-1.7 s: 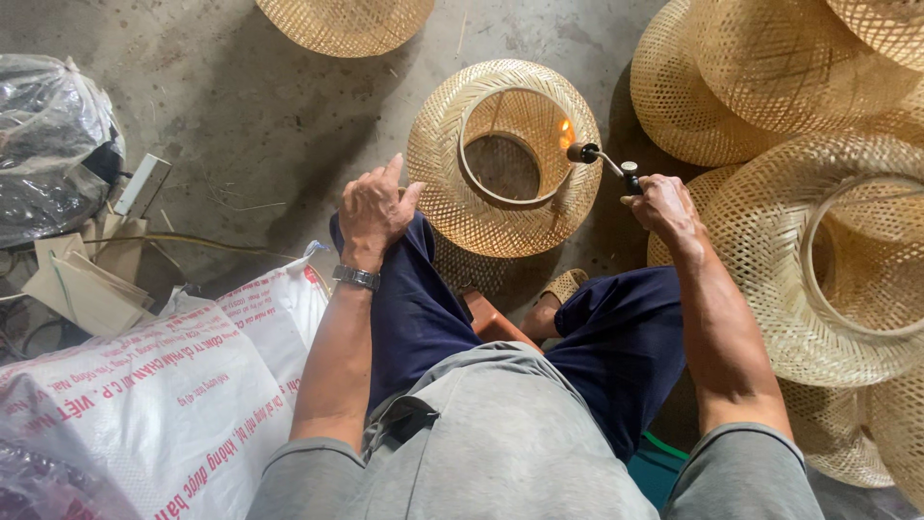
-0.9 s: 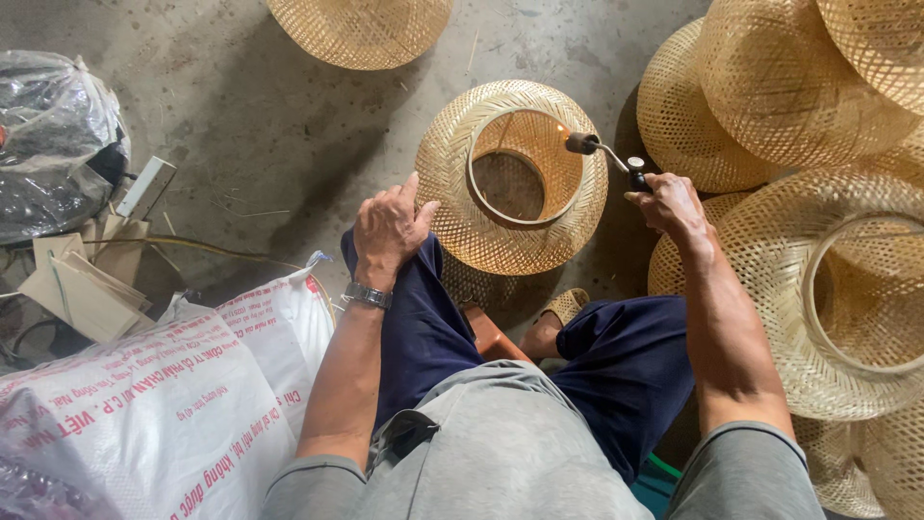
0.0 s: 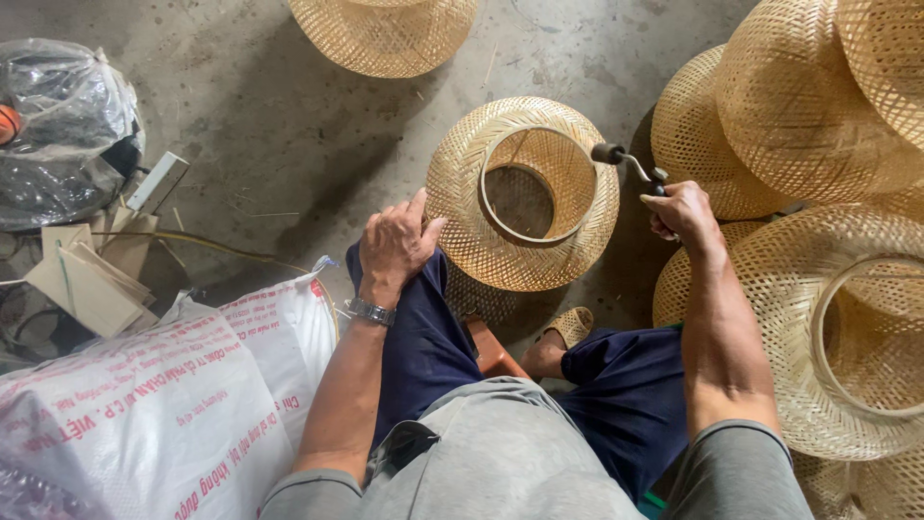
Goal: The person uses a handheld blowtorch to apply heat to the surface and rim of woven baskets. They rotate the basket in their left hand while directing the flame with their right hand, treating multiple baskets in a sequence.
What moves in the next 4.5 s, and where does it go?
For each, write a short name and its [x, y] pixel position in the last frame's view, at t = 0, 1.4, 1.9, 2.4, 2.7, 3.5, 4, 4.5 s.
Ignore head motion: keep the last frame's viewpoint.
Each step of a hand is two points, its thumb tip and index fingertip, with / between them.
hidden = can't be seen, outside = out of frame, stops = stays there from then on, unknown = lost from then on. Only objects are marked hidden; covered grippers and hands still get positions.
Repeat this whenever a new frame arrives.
handheld gas blowtorch: [638, 169] [540, 117] [534, 122] [478, 158] [481, 183] [552, 166] [511, 157] [490, 208]
round woven bamboo basket: [521, 194] [521, 194] [521, 194] [521, 194] [521, 194] [512, 199] [531, 169] [554, 167]
left hand: [443, 223]/[423, 190] [434, 213]/[415, 198] [413, 213]/[403, 237] [409, 214]/[399, 239] [417, 216]/[406, 239] [475, 246]/[459, 252] [483, 185]/[457, 182] [410, 237]/[373, 197]
right hand: [642, 194]/[651, 210] [561, 133]/[568, 139] [547, 146]/[559, 152] [501, 177]/[505, 181] [510, 189]/[513, 199] [564, 204]/[573, 196] [530, 190]/[539, 188] [511, 232]/[517, 226]

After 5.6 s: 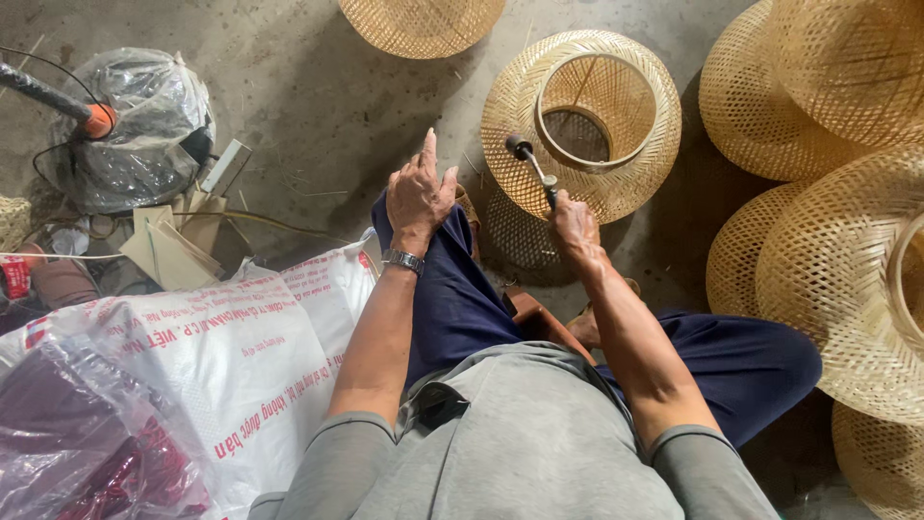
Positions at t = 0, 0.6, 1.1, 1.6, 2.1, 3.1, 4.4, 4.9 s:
handheld gas blowtorch: [541, 175] [585, 220] [624, 234] [645, 243] [682, 231] [700, 206] [716, 108] [728, 89]
left hand: [454, 173]/[428, 130] [458, 169]/[433, 126] [461, 169]/[440, 124] [462, 173]/[443, 128] [465, 173]/[446, 129] [490, 156]/[477, 109] [564, 53]/[541, 79] [564, 52]/[542, 78]
right hand: [553, 210]/[557, 211] [589, 261]/[605, 257] [620, 276]/[634, 276] [643, 271]/[656, 275] [675, 264]/[674, 278] [695, 229]/[689, 237] [723, 135]/[720, 147] [733, 108]/[735, 122]

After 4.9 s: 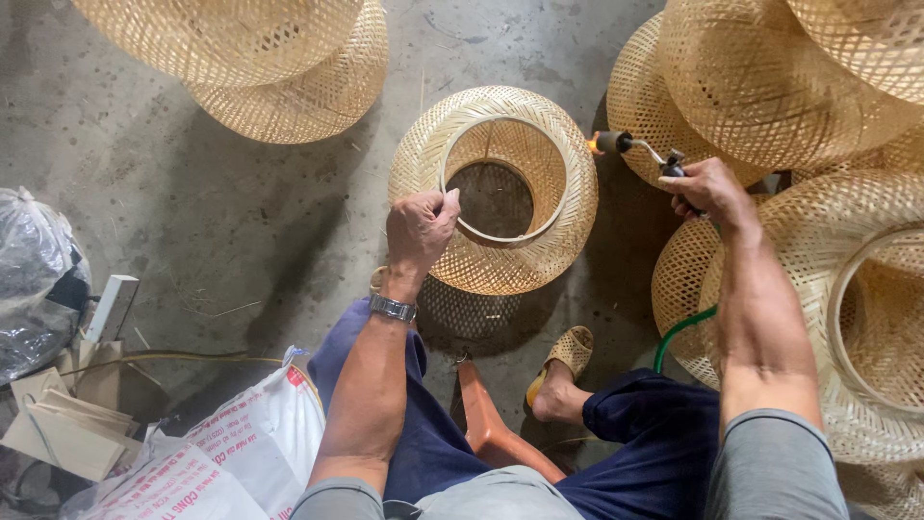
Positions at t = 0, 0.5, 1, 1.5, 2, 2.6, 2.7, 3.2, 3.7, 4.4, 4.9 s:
handheld gas blowtorch: [654, 156] [629, 107] [573, 81] [585, 96] [621, 98] [524, 70] [511, 72] [445, 128] [508, 143] [565, 205] [501, 180]
left hand: [457, 190]/[439, 218] [451, 186]/[434, 213] [443, 185]/[433, 214] [438, 183]/[429, 211] [441, 187]/[429, 216] [429, 192]/[421, 215] [422, 190]/[416, 216] [366, 182]/[361, 214] [361, 178]/[354, 211] [364, 175]/[357, 212] [375, 190]/[369, 226]
right hand: [663, 178]/[666, 190] [638, 126]/[653, 140] [589, 102]/[603, 109] [602, 117]/[624, 130] [631, 117]/[658, 132] [542, 83]/[555, 86] [529, 86]/[544, 88] [472, 132]/[489, 137] [541, 166]/[548, 168] [584, 240]/[591, 246] [506, 216]/[520, 213]

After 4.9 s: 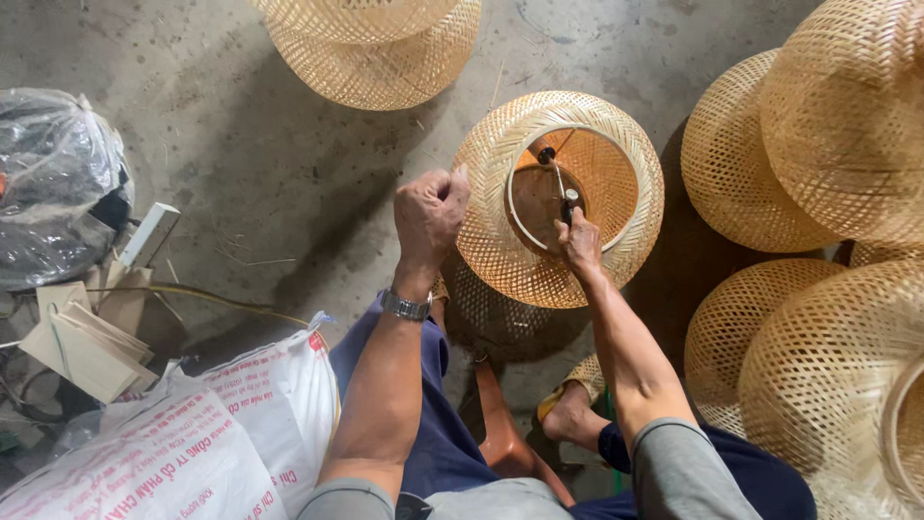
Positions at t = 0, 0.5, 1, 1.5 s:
handheld gas blowtorch: [560, 185] [557, 185] [571, 227] [549, 211]
right hand: [557, 222]/[571, 222] [563, 214]/[558, 220] [596, 260]/[584, 257] [570, 227]/[561, 229]

